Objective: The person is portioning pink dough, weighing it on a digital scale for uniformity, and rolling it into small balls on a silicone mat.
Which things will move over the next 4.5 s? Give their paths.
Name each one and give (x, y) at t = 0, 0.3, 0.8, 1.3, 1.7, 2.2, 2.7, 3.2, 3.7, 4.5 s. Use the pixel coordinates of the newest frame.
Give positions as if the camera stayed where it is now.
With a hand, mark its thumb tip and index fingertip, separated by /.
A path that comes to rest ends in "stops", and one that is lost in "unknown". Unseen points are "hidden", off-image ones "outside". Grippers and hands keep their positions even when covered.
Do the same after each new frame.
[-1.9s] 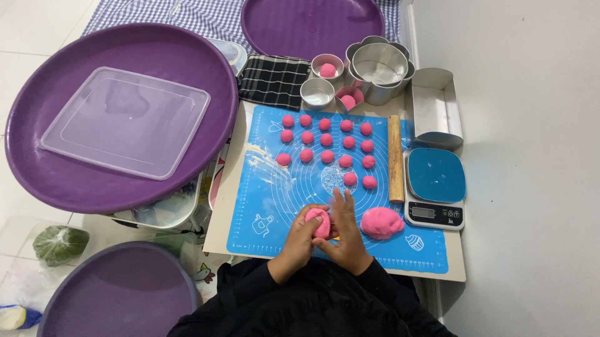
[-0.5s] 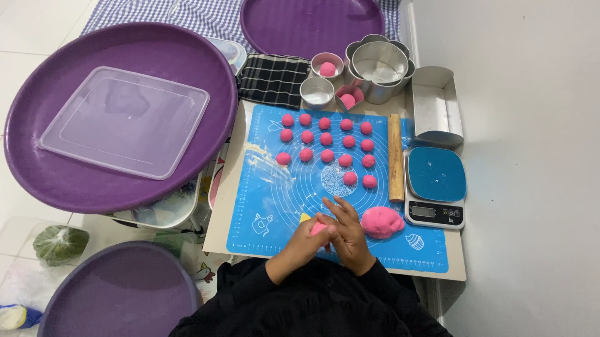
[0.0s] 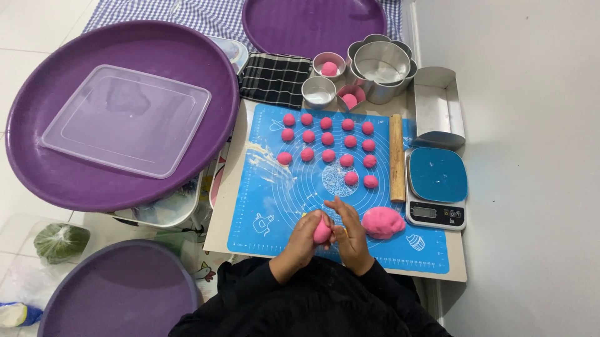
small piece of pink dough: (322, 230) (319, 231) (317, 235) (318, 231) (318, 231) (324, 235) (332, 240) (339, 230) (342, 222) (332, 205)
left hand: (319, 211)/(330, 225) (325, 218)/(331, 222) (319, 208)/(324, 226) (316, 214)/(332, 209) (313, 213)/(322, 206) (331, 216)/(339, 228) (327, 237)/(342, 212) (332, 218)/(332, 187) (318, 220)/(336, 175) (303, 190)/(326, 158)
right hand: (337, 227)/(336, 196) (343, 224)/(331, 200) (336, 219)/(331, 200) (339, 217)/(333, 199) (345, 217)/(336, 198) (327, 239)/(333, 193) (319, 246)/(320, 205) (337, 212)/(331, 183) (353, 184)/(340, 156) (335, 184)/(340, 157)

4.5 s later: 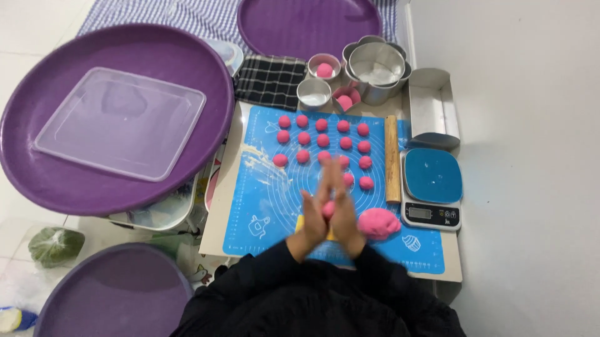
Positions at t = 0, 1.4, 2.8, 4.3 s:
small piece of pink dough: (328, 210) (316, 207) (345, 205) (327, 214)
left hand: (300, 195)/(322, 162) (280, 188)/(308, 158) (354, 221)/(343, 185) (323, 206)/(332, 201)
right hand: (331, 189)/(336, 161) (320, 194)/(323, 162) (346, 212)/(350, 195) (322, 226)/(327, 210)

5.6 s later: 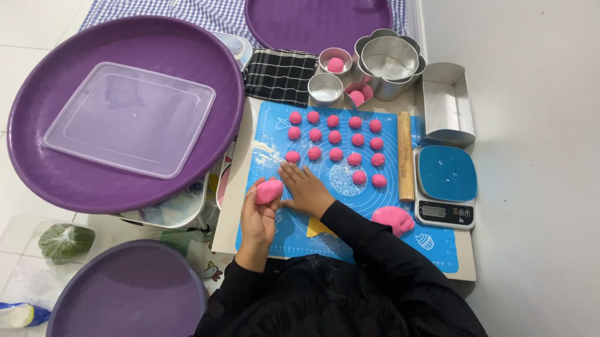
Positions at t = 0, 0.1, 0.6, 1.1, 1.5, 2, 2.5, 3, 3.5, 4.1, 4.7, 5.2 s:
small piece of pink dough: (269, 191) (269, 191) (290, 197) (339, 202) (331, 226) (343, 226) (345, 226) (345, 233) (338, 227) (348, 244) (355, 224) (349, 220)
left hand: (252, 189)/(261, 179) (252, 189)/(262, 179) (274, 194)/(285, 186) (303, 202)/(317, 189) (330, 209)/(338, 199) (356, 233)/(357, 206) (356, 238)/(357, 209) (355, 242)/(361, 216) (344, 232)/(353, 216) (347, 220)/(348, 195) (327, 205)/(341, 179) (348, 211)/(354, 187)
right hand: (279, 207)/(280, 170) (283, 212)/(286, 174) (319, 205)/(312, 189) (331, 207)/(331, 192) (326, 238)/(328, 227) (341, 232)/(351, 196) (350, 228)/(343, 220) (353, 225)/(345, 219) (344, 237)/(347, 231) (356, 227)/(351, 193) (378, 215)/(350, 223) (357, 227)/(387, 181)

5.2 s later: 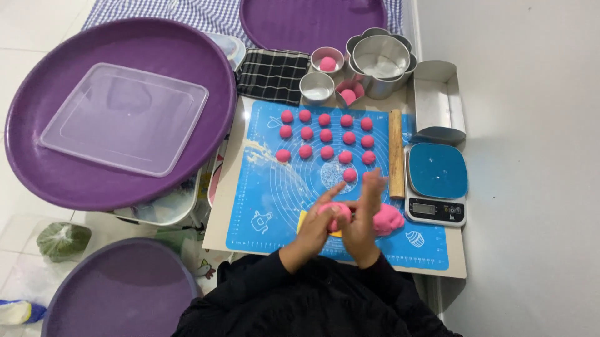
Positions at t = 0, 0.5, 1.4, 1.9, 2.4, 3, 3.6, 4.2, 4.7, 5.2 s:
small piece of pink dough: (335, 215) (349, 211) (331, 217) (342, 214) (327, 218) (320, 217) (331, 236) (340, 229) (349, 231) (350, 223)
left hand: (334, 207)/(341, 183) (355, 222)/(349, 187) (327, 205)/(347, 200) (346, 219)/(344, 185) (342, 220)/(343, 210) (318, 194)/(327, 199) (335, 209)/(338, 188) (347, 237)/(357, 204) (347, 225)/(332, 175) (313, 237)/(334, 168)
right hand: (340, 222)/(370, 176) (351, 215)/(337, 196) (336, 212)/(360, 180) (358, 211)/(332, 208) (334, 258)/(337, 190) (332, 216)/(333, 192) (337, 245)/(330, 196) (343, 234)/(340, 200) (369, 212)/(354, 172) (367, 230)/(354, 168)

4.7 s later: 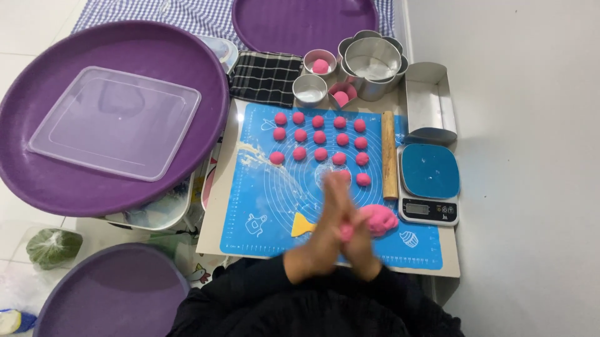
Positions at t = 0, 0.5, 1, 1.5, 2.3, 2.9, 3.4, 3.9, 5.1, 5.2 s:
small piece of pink dough: (346, 231) (347, 224) (326, 221) (318, 220) (332, 221) (314, 221) (316, 217) (317, 214) (314, 199) (317, 198)
left hand: (344, 225)/(328, 175) (309, 237)/(330, 168) (297, 217)/(308, 157) (307, 228)/(342, 167) (304, 235)/(314, 163) (273, 211)/(282, 144) (314, 239)/(332, 172) (280, 208)/(297, 143) (262, 169)/(303, 148) (267, 170)/(307, 153)
right hand: (366, 212)/(351, 172) (363, 229)/(350, 167) (357, 234)/(345, 175) (347, 253)/(331, 193) (356, 262)/(350, 189) (329, 263)/(330, 200) (337, 253)/(335, 191) (333, 248)/(339, 186) (309, 217)/(313, 183) (313, 215)/(318, 183)

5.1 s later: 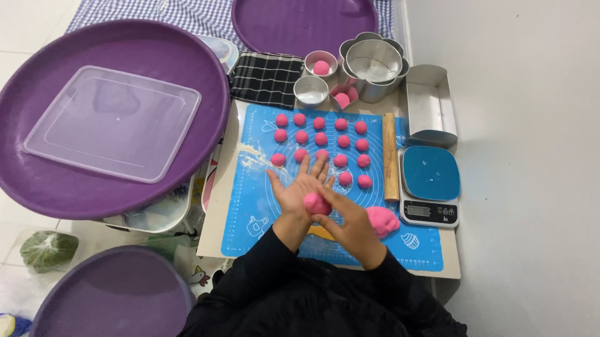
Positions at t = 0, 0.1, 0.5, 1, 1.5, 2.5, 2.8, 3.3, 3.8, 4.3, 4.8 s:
small piece of pink dough: (317, 203) (320, 202) (377, 152) (422, 100) (422, 97) (439, 72) (352, 119) (339, 149) (327, 178) stops
blue and clear flour bag: (7, 325) (7, 325) (7, 325) (7, 325) (7, 325) (7, 325) (7, 325) (7, 325) (7, 325) (7, 325) outside
left hand: (264, 172)/(305, 151) (270, 173)/(309, 156) (283, 171)/(315, 163) (297, 174)/(328, 165) (302, 171)/(334, 165) (316, 176)/(336, 173) (307, 184)/(325, 177) (267, 203)/(275, 204) (195, 213)/(205, 226) (2, 270)/(8, 271) outside
right hand: (312, 221)/(316, 187) (316, 219)/(322, 187) (379, 160)/(376, 152) (423, 108)/(423, 95) (421, 111)/(425, 84) (436, 71)/(448, 55) (351, 130)/(348, 117) (316, 199)/(298, 177) (219, 227)/(211, 224) (163, 270)/(160, 263) (199, 265)/(194, 261)

